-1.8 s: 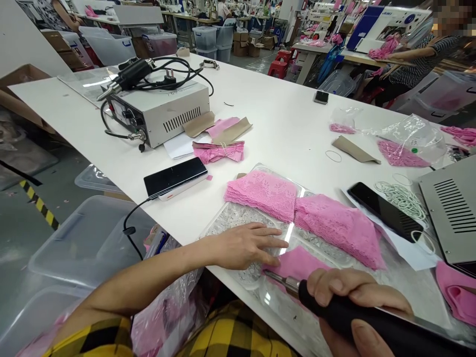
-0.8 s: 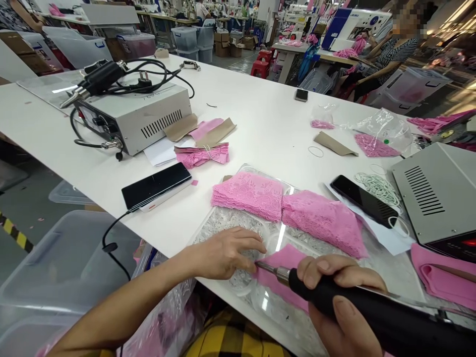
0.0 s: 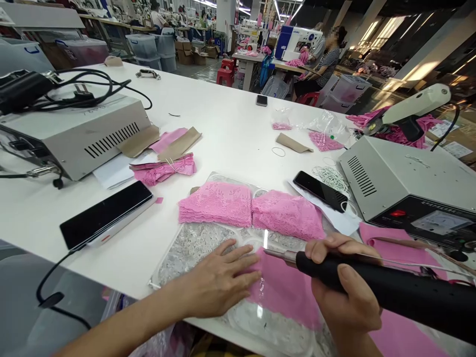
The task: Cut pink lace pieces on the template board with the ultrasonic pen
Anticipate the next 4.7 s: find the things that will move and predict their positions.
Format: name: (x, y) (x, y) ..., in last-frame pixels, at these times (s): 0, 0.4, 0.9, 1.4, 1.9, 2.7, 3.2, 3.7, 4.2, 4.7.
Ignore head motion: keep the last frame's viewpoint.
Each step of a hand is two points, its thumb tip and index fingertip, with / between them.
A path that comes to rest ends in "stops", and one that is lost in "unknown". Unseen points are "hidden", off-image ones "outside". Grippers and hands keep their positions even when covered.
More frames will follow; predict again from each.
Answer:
black ultrasonic cutting pen: (376, 284) (380, 284) (373, 281) (369, 278) outside outside outside outside outside outside
left hand: (252, 292)/(261, 276) (253, 293)/(262, 275) (256, 292)/(264, 273) (254, 292)/(264, 273) (246, 279)/(267, 267) (273, 269)/(280, 268) (302, 259)/(302, 262) (306, 258)/(305, 265) stops
right hand: (340, 264)/(344, 255) (340, 262)/(346, 252) (333, 259)/(338, 249) (329, 258)/(336, 250) (413, 284)/(414, 271) (467, 331)/(467, 309) (459, 323)/(462, 306) (457, 320)/(465, 304) outside outside

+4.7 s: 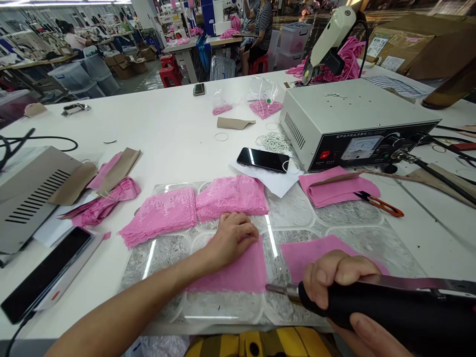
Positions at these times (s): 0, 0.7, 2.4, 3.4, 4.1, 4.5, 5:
black ultrasonic cutting pen: (379, 307) (404, 317) hidden (369, 303) (336, 258) (339, 255) (342, 272)
left hand: (254, 236)/(254, 243) (255, 235)/(256, 241) (231, 306)/(241, 281) (234, 303)/(242, 277) (217, 293)/(223, 268) (213, 293)/(220, 268) (229, 321)/(241, 301)
right hand: (355, 303)/(347, 290) (343, 314)/(347, 295) unknown

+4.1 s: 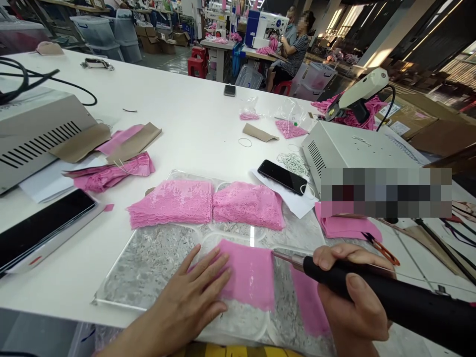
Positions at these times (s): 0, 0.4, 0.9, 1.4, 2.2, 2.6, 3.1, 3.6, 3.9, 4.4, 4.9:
black ultrasonic cutting pen: (379, 292) (383, 290) (386, 307) (384, 305) (385, 325) (382, 323) (382, 330) (386, 326) (384, 322) (386, 325) (394, 323)
left hand: (224, 297)/(235, 272) (221, 296)/(231, 272) (232, 331)/(248, 311) (233, 335)/(248, 313) (238, 339)/(249, 317) (237, 336)/(249, 317) (238, 339)/(249, 317) (236, 337)/(249, 319) (236, 338)/(249, 318) (264, 356)/(269, 325) (273, 354)/(281, 329)
right hand: (350, 273)/(353, 264) (352, 272)/(354, 265) (371, 300)/(365, 285) (368, 299)/(363, 284) (380, 327)/(377, 310) (372, 321)/(370, 306) (382, 331)/(376, 316) (377, 324)/(374, 309) (372, 323)/(370, 308) (373, 325)/(370, 308) (380, 322)/(375, 302)

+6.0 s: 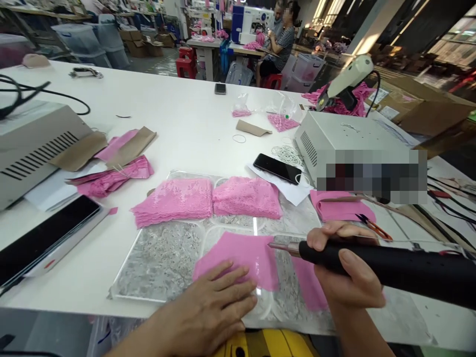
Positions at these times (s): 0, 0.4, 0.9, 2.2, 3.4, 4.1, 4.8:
black ultrasonic cutting pen: (378, 267) (366, 258) (347, 247) (264, 262) (262, 251) (256, 254) (274, 242)
left hand: (244, 323)/(257, 302) (253, 295)/(259, 282) (213, 265)/(228, 253) (173, 285)/(198, 276) (177, 284)/(201, 269) stops
right hand: (342, 251)/(342, 237) (341, 247)/(341, 235) (317, 233)/(318, 226) (250, 254)/(253, 244) (254, 244)/(253, 237) (242, 248)/(244, 244) (259, 237)/(259, 231)

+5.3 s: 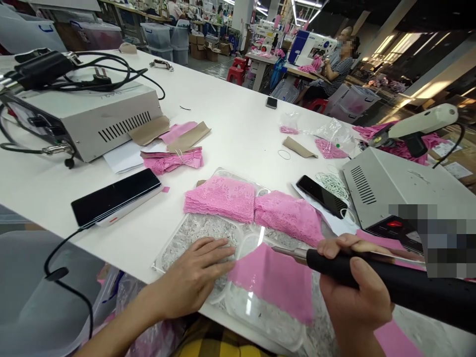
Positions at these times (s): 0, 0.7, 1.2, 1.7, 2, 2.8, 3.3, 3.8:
black ultrasonic cutting pen: (378, 279) (389, 275) (384, 269) (419, 285) (415, 284) (410, 283) (406, 278) (463, 311)
left hand: (215, 269)/(239, 267) (258, 272)/(264, 265) (257, 271)/(264, 264) (258, 270)/(267, 259) (258, 271)/(267, 257) (257, 271)/(267, 257) (256, 271)/(268, 256) (255, 267)/(269, 256)
right hand: (350, 258)/(354, 252) (339, 251)/(343, 245) (333, 249)/(338, 244) (360, 258)/(363, 252) (359, 262)/(361, 256) (360, 263)/(364, 258) (348, 257)/(350, 254) (402, 284)/(401, 275)

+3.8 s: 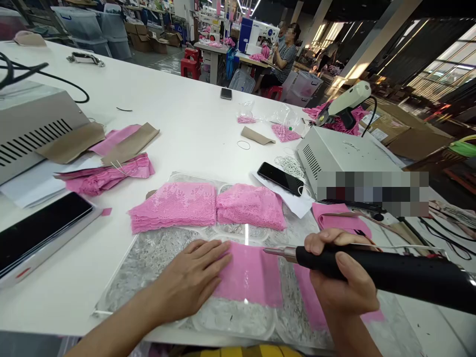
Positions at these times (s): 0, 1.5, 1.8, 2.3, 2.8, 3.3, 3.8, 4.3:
black ultrasonic cutting pen: (374, 270) (406, 266) (387, 266) (446, 319) stops
single pink lace piece: (246, 274) (246, 274) (246, 274) (246, 274) (246, 274) (246, 274) (246, 274) (252, 285)
left hand: (221, 274)/(235, 257) (261, 246)/(264, 250) (263, 248)/(265, 254) (262, 250)/(265, 254) (264, 249)/(265, 255) (266, 255)/(267, 258) (269, 256)/(268, 260) (274, 260)/(270, 264)
right hand: (337, 253)/(336, 246) (360, 254)/(336, 248) (342, 256)/(315, 270) (336, 279)/(304, 272) (278, 255)/(266, 245) (277, 257)/(274, 261) (277, 257)/(277, 264) (277, 256)/(278, 264)

